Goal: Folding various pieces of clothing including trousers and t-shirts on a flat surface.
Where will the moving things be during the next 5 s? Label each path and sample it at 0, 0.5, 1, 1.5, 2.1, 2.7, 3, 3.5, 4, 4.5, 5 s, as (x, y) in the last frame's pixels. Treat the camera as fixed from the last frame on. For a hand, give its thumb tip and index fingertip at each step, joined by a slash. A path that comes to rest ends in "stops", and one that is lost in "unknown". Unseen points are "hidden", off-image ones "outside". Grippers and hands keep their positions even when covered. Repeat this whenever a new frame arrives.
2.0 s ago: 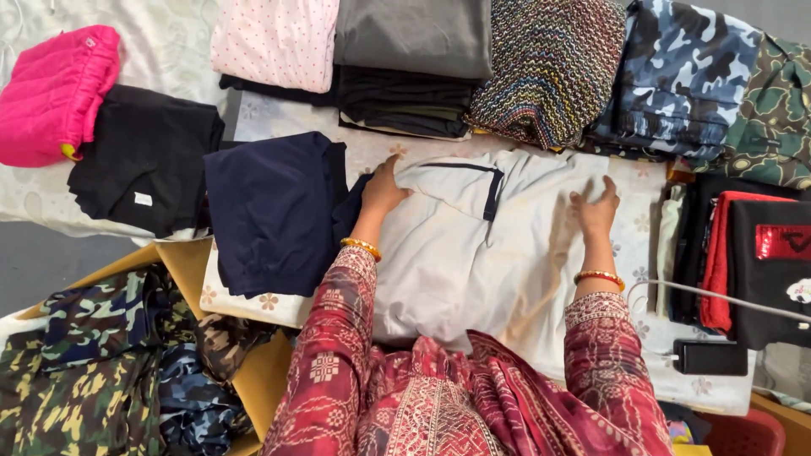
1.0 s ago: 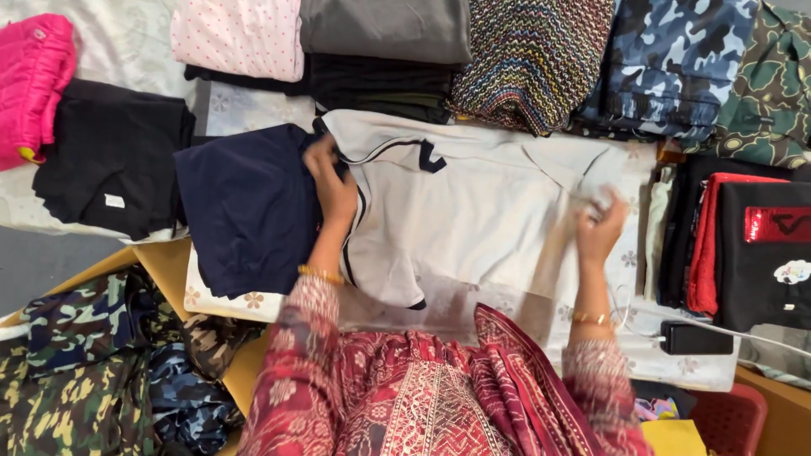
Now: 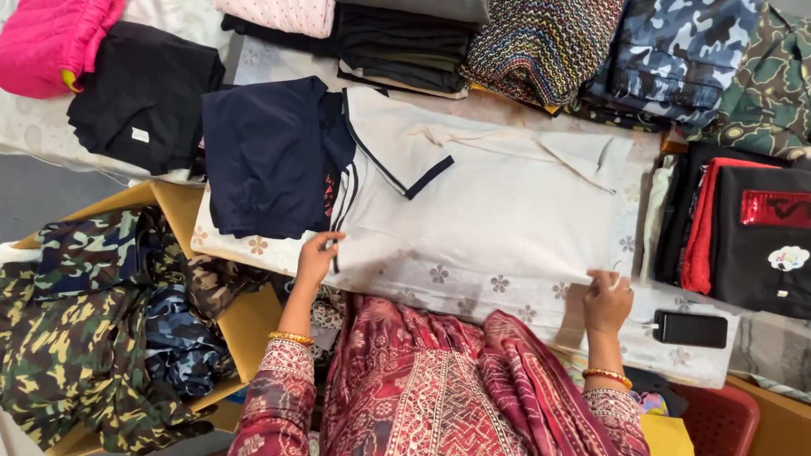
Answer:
white polo shirt with navy collar: (482, 196) (489, 196) (485, 184) (466, 193) (466, 193) (466, 193) (466, 193) (466, 193) (477, 177) (482, 186) (485, 182)
stack of folded navy clothes: (267, 158) (267, 158) (267, 158) (264, 174) (252, 175) (258, 170) (228, 160) (236, 169) stops
left hand: (340, 248)/(345, 236) (357, 207)/(364, 200) (344, 224)/(346, 220) (220, 246)/(238, 238) (232, 220)/(228, 223) (236, 209)/(222, 213) (196, 195)/(159, 204) (307, 216)/(281, 204) (349, 181)/(342, 176) (348, 237)/(338, 213) (337, 177)/(335, 164)
right hand: (598, 282)/(591, 274) (605, 255)/(615, 251) (600, 250)/(635, 244) (469, 236)/(471, 218) (466, 235)/(466, 218) (467, 236)/(464, 221) (480, 237)/(478, 221) (590, 260)/(610, 248) (591, 260)/(625, 243) (596, 243)/(610, 233) (625, 242)/(628, 243)

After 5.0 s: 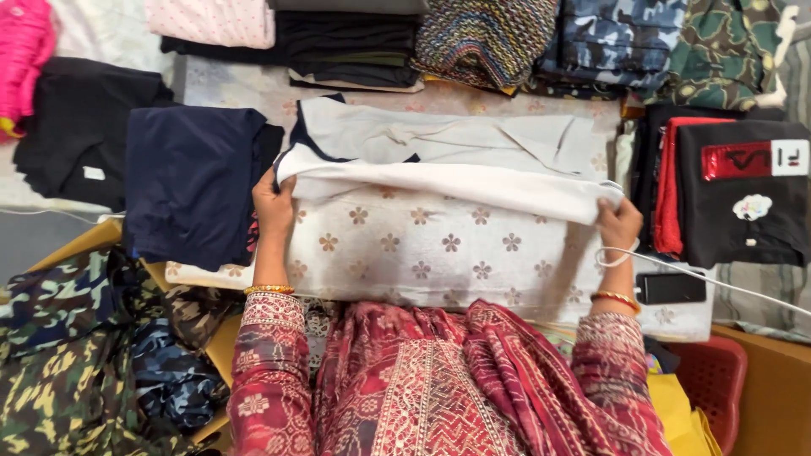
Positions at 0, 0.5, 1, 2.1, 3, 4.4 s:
white polo shirt with navy collar: (446, 158) (447, 189) (430, 187) (445, 167) (442, 179) (447, 168)
left hand: (297, 174)/(293, 162) (313, 222)/(304, 212) (334, 209)/(331, 199) (342, 125)/(311, 79) (290, 153)/(299, 138) (315, 141)/(293, 113)
right hand: (599, 198)/(602, 199) (583, 227)/(594, 235) (540, 210)/(546, 193) (567, 146)/(581, 120) (577, 175)/(574, 165) (514, 178)/(530, 152)

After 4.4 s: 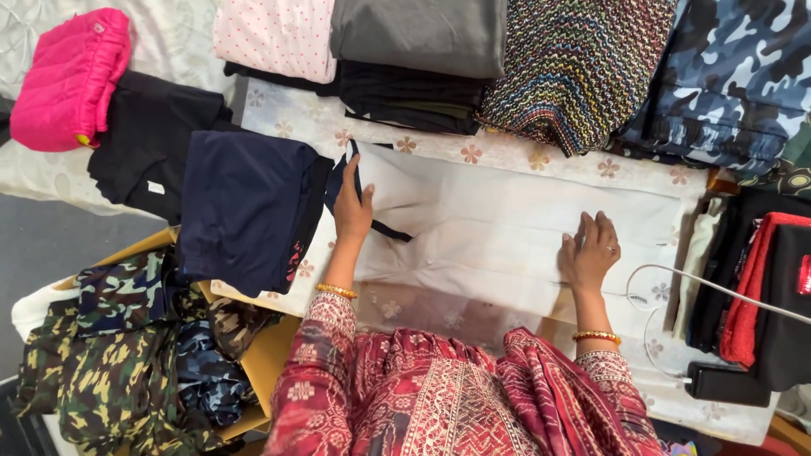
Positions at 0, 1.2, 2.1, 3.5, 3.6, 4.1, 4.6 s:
left hand: (371, 185)/(353, 158) (389, 190)/(387, 184) (393, 271)/(399, 259) (388, 231)/(376, 204) (378, 229)/(370, 213) (379, 227)/(366, 215) (381, 209)/(370, 197)
right hand: (566, 238)/(586, 214) (435, 273)/(430, 251) (428, 301)/(410, 280) (538, 271)/(539, 248) (568, 275)/(572, 255) (612, 288)/(617, 280) (626, 278)/(636, 271)

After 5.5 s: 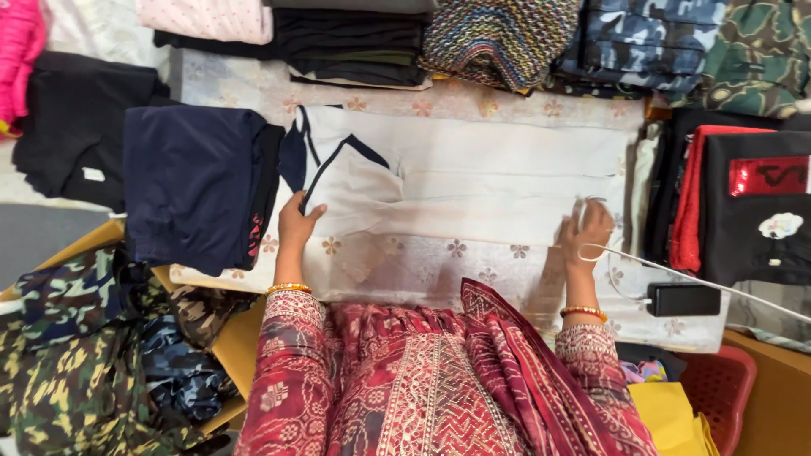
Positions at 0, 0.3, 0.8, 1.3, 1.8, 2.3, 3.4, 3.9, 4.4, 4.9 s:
white polo shirt with navy collar: (456, 177) (464, 180) (467, 186) (454, 189) (450, 185) (455, 189) (448, 176) stops
left hand: (326, 206)/(307, 192) (323, 220)/(309, 213) (322, 220)/(307, 210) (320, 233)/(309, 215) (330, 187)/(323, 171) (345, 145)/(339, 135) (376, 214)/(367, 183) (417, 182)/(425, 173) (414, 167)/(418, 163) (435, 198)/(433, 191)
right hand: (574, 217)/(594, 200) (546, 210)/(558, 194) (389, 180)/(398, 167) (393, 165)/(401, 149) (396, 167)/(406, 148) (405, 169)/(412, 152) (522, 202)/(538, 183) (585, 191)/(589, 175) (604, 173)/(600, 168) (599, 203)/(603, 189)

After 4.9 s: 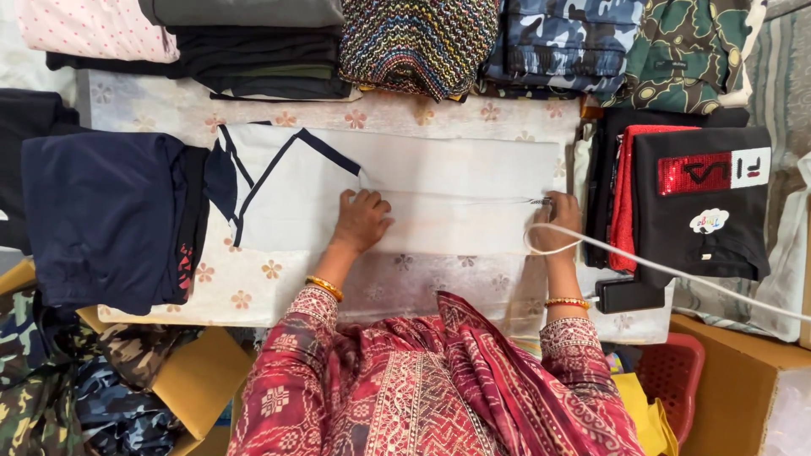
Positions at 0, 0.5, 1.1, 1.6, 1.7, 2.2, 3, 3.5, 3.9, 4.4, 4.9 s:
white polo shirt with navy collar: (393, 190) (396, 193) (390, 191) (359, 189) (356, 190) (357, 189) (362, 191) (301, 188) (298, 184) (289, 203) (289, 199)
left hand: (386, 214)/(383, 206) (389, 210)/(389, 210) (467, 238)/(472, 232) (432, 181)/(450, 184) (425, 181)/(441, 182) (401, 174)/(415, 166) (423, 183)/(423, 170) (330, 188)/(364, 167) (230, 214)/(239, 198) (264, 234)/(254, 227) (271, 231)/(250, 225)
right hand: (545, 209)/(547, 195) (545, 204)/(558, 190) (527, 190)/(547, 193) (445, 195)/(454, 179) (432, 197)/(442, 180) (412, 202)/(422, 177) (451, 209)/(470, 187) (357, 209)/(372, 170) (255, 221)/(253, 181) (245, 149)/(230, 122) (248, 152)/(216, 126)

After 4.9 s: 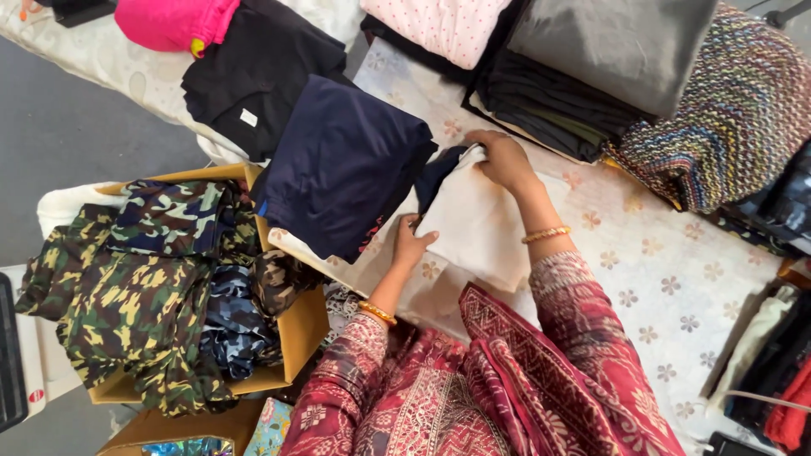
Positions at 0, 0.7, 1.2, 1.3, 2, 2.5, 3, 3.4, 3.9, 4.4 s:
white polo shirt with navy collar: (479, 218) (569, 257) (531, 260) (533, 258) (550, 260) (543, 256) (538, 253) stops
left hand: (437, 233)/(419, 217) (498, 281)/(516, 275) (493, 216)/(488, 196) (502, 209)/(494, 188) (541, 284)/(548, 262) (521, 278)/(536, 258) (532, 259)/(528, 256) stops
right hand: (482, 166)/(471, 133) (618, 334)/(622, 319) (592, 258)/(602, 250) (592, 245)/(608, 235) (559, 279)/(571, 262) (546, 275)/(551, 267) (542, 268)/(548, 264) (538, 264)/(542, 262) stops

